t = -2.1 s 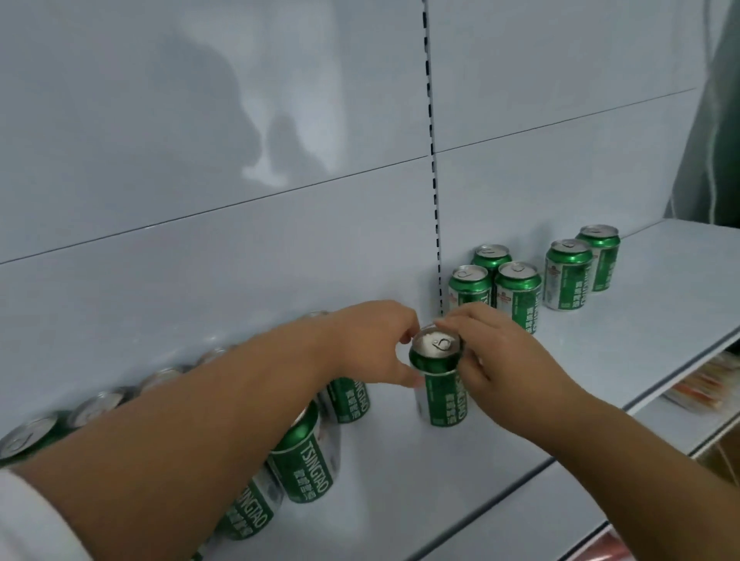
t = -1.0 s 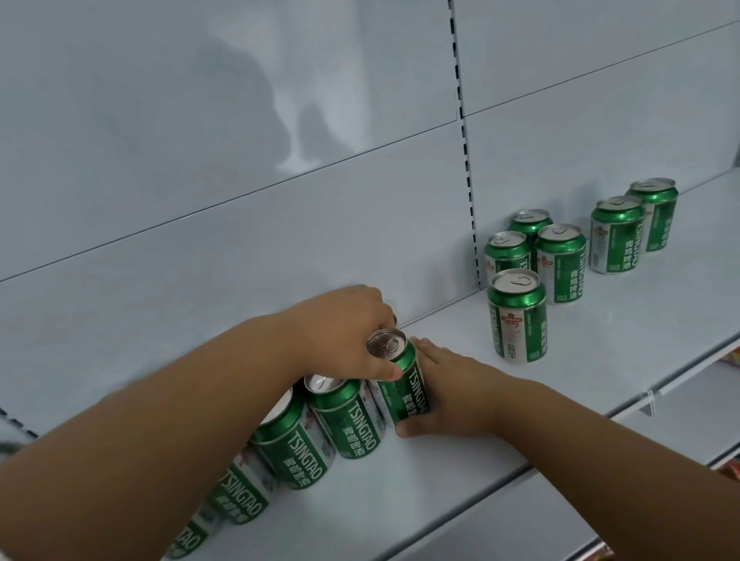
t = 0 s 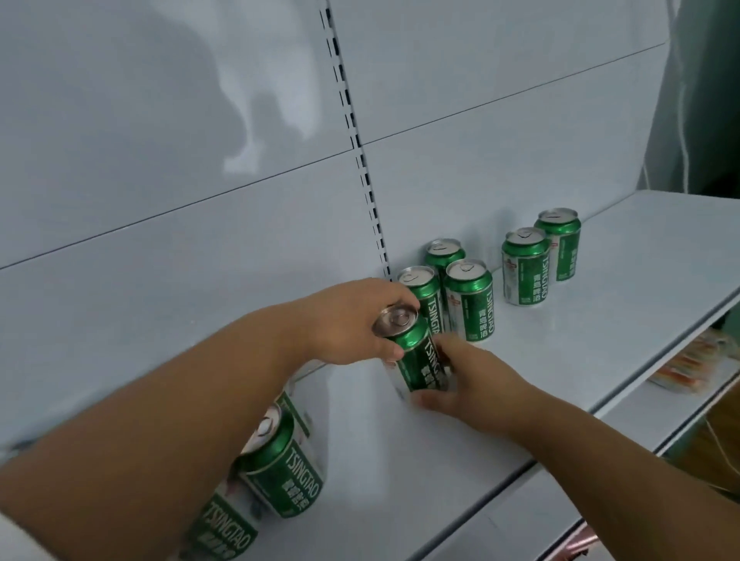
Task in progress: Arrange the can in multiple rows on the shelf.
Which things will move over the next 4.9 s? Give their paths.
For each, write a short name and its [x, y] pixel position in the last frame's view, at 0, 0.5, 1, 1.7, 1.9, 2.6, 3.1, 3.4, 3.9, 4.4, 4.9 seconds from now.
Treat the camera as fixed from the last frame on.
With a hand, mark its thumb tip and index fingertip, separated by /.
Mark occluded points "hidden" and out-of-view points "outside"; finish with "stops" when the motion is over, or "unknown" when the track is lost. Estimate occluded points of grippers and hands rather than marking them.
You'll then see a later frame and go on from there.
green Tsingtao beer can: [410, 350] [313, 346] [306, 353] [297, 333] [295, 328] stops
green Tsingtao beer can: [421, 295] [421, 295] [421, 295] [405, 302] [416, 308] [389, 321] [327, 362] [323, 376] [322, 383] [315, 355] [315, 355]
left hand: [402, 353]/[418, 307] [317, 328]/[318, 304] [308, 331]/[300, 312] [392, 322]/[383, 304] [410, 328]/[393, 308] [395, 317]/[367, 284] [335, 363]/[310, 316] [330, 374]/[295, 332] [341, 366]/[299, 316] [465, 290]/[440, 258] [470, 303]/[436, 265]
right hand: [405, 402]/[413, 350] [315, 384]/[324, 354] [317, 374]/[330, 356] [408, 321]/[404, 305] [409, 287]/[407, 263] [388, 292]/[372, 262] [325, 430]/[336, 348] [326, 418]/[342, 349] [342, 413]/[354, 346] [488, 321]/[500, 317] [465, 347]/[454, 318]

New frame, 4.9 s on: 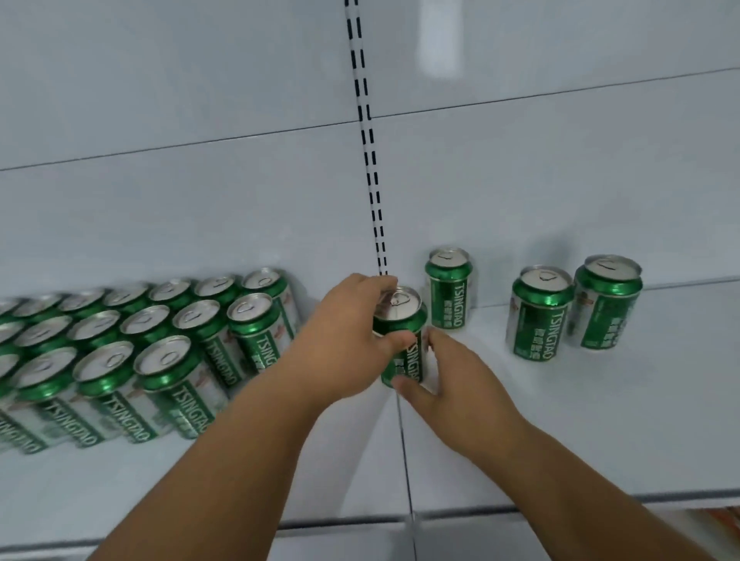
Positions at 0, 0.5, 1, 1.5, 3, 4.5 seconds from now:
green Tsingtao beer can: [400, 337] [249, 378] [238, 383] [231, 368] stops
green Tsingtao beer can: [449, 288] [449, 288] [449, 288] [449, 288] [326, 304] [308, 286]
left hand: [411, 331]/[398, 275] [253, 375]/[256, 314] [234, 375]/[238, 324] [336, 341]/[346, 294] [318, 300]/[325, 261] [495, 289]/[494, 255]
right hand: [391, 374]/[402, 339] [248, 410]/[272, 382] [233, 427]/[295, 346] [345, 373]/[385, 319] [312, 332]/[326, 301] [490, 351]/[509, 342]

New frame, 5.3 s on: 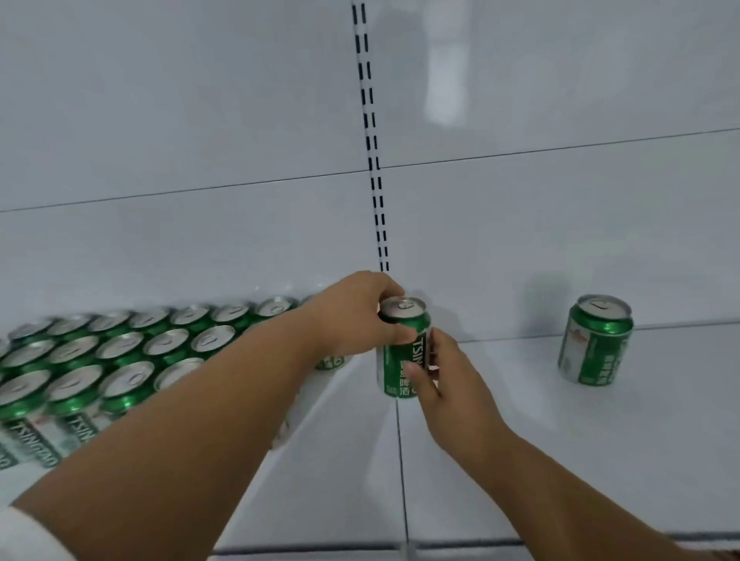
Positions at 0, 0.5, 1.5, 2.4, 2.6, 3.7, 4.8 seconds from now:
green Tsingtao beer can: [404, 347] [318, 358] [314, 339] stops
green Tsingtao beer can: [595, 340] [595, 340] [595, 340] [537, 334] [463, 357] [302, 399] [297, 400]
left hand: [412, 331]/[407, 299] [320, 345]/[323, 315] [485, 369]/[484, 336] [543, 348]/[519, 305] [472, 347]/[453, 307] [302, 401]/[298, 343] [312, 356]/[308, 310]
right hand: [406, 359]/[408, 335] [304, 405]/[352, 348] [514, 334]/[518, 302] [551, 332]/[533, 307] [473, 357]/[457, 337] [284, 450]/[330, 383] [332, 309]/[294, 306]

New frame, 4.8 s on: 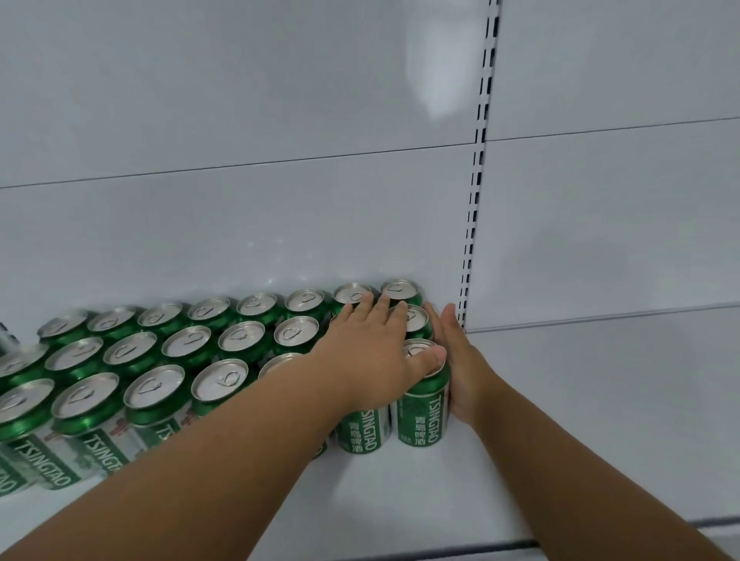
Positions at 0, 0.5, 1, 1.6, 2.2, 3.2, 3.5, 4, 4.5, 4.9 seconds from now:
green Tsingtao beer can: [281, 368] [281, 368] [281, 368] [281, 368] [281, 368] [281, 368] [281, 368] [281, 368] [281, 368] [289, 413]
green Tsingtao beer can: [362, 422] [362, 422] [362, 422] [362, 422] [362, 422] [362, 422] [353, 401] [355, 405] [330, 408] [330, 408]
green Tsingtao beer can: [422, 394] [421, 396] [421, 398] [419, 398] [420, 397] [420, 400] [420, 400] [412, 398] [390, 408] [390, 408]
left hand: [438, 348]/[404, 298] [439, 407]/[438, 306] [435, 399]/[433, 310] [395, 338]/[409, 315] [425, 323]/[403, 283] [367, 359]/[366, 300] [371, 380]/[380, 332] [370, 408]/[382, 341] [289, 409]/[298, 330] [284, 417]/[278, 356]
right hand: [447, 296]/[397, 293] [445, 297]/[391, 300] [467, 341]/[441, 352] [421, 400]/[432, 368] [435, 298]/[393, 306] [371, 319]/[379, 287] [376, 321]/[376, 300] [399, 396]/[389, 349] [301, 340]/[309, 329] [275, 409]/[291, 371]

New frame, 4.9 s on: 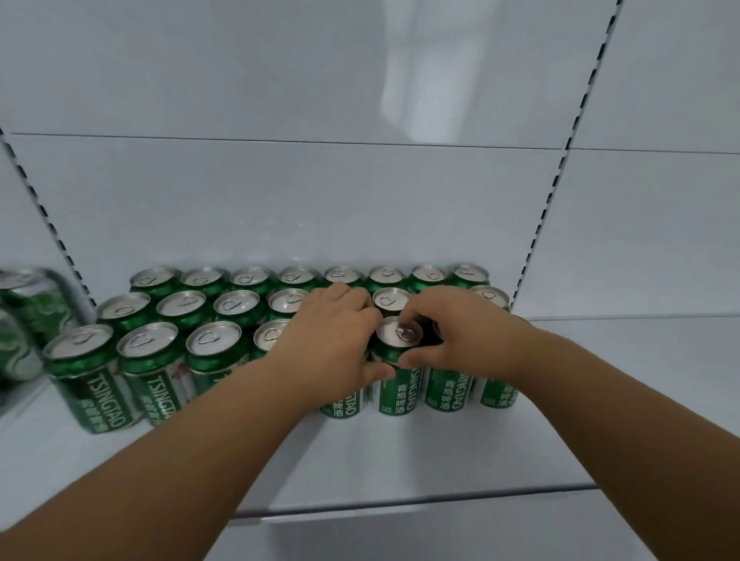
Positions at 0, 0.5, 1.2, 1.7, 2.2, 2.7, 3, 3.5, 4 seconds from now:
green Tsingtao beer can: [398, 368] [401, 368] [367, 371] stops
green Tsingtao beer can: [342, 391] [346, 372] [331, 378] [267, 371] stops
green Tsingtao beer can: [273, 340] [273, 340] [287, 372] [282, 373] [273, 391] stops
green Tsingtao beer can: [217, 353] [217, 353] hidden hidden [221, 375] [232, 375] [230, 389] stops
green Tsingtao beer can: [91, 378] [91, 378] [91, 378] [91, 378] [89, 379] [86, 380] [84, 380] [75, 384] [75, 384]
left hand: [400, 369]/[381, 319] [362, 374]/[356, 312] [283, 385]/[289, 317] [273, 390]/[272, 318] [168, 382]/[176, 316] [167, 382]/[170, 316] [121, 394]/[88, 331] [13, 328]/[68, 311] [79, 296]/[135, 296]
right hand: [395, 361]/[402, 331] [390, 370]/[393, 333] [329, 368]/[334, 334] [286, 365]/[291, 320] [180, 377]/[210, 341] [181, 371]/[195, 326] [123, 375]/[147, 340] [83, 315]/[131, 287] [87, 306]/[143, 272]

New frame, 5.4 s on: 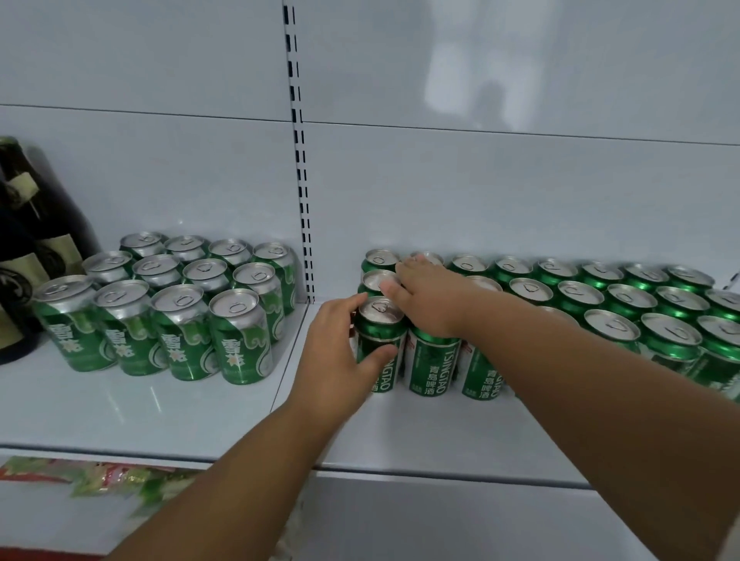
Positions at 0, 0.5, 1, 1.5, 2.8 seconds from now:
left hand: [391, 347]/[366, 294] [385, 272]/[372, 240] [436, 282]/[426, 254] [464, 289]/[445, 256] [609, 287]/[580, 251]
right hand: [387, 284]/[401, 280] [404, 273]/[417, 252] [445, 265]/[448, 260] [474, 281]/[480, 262] [634, 283]/[616, 253]

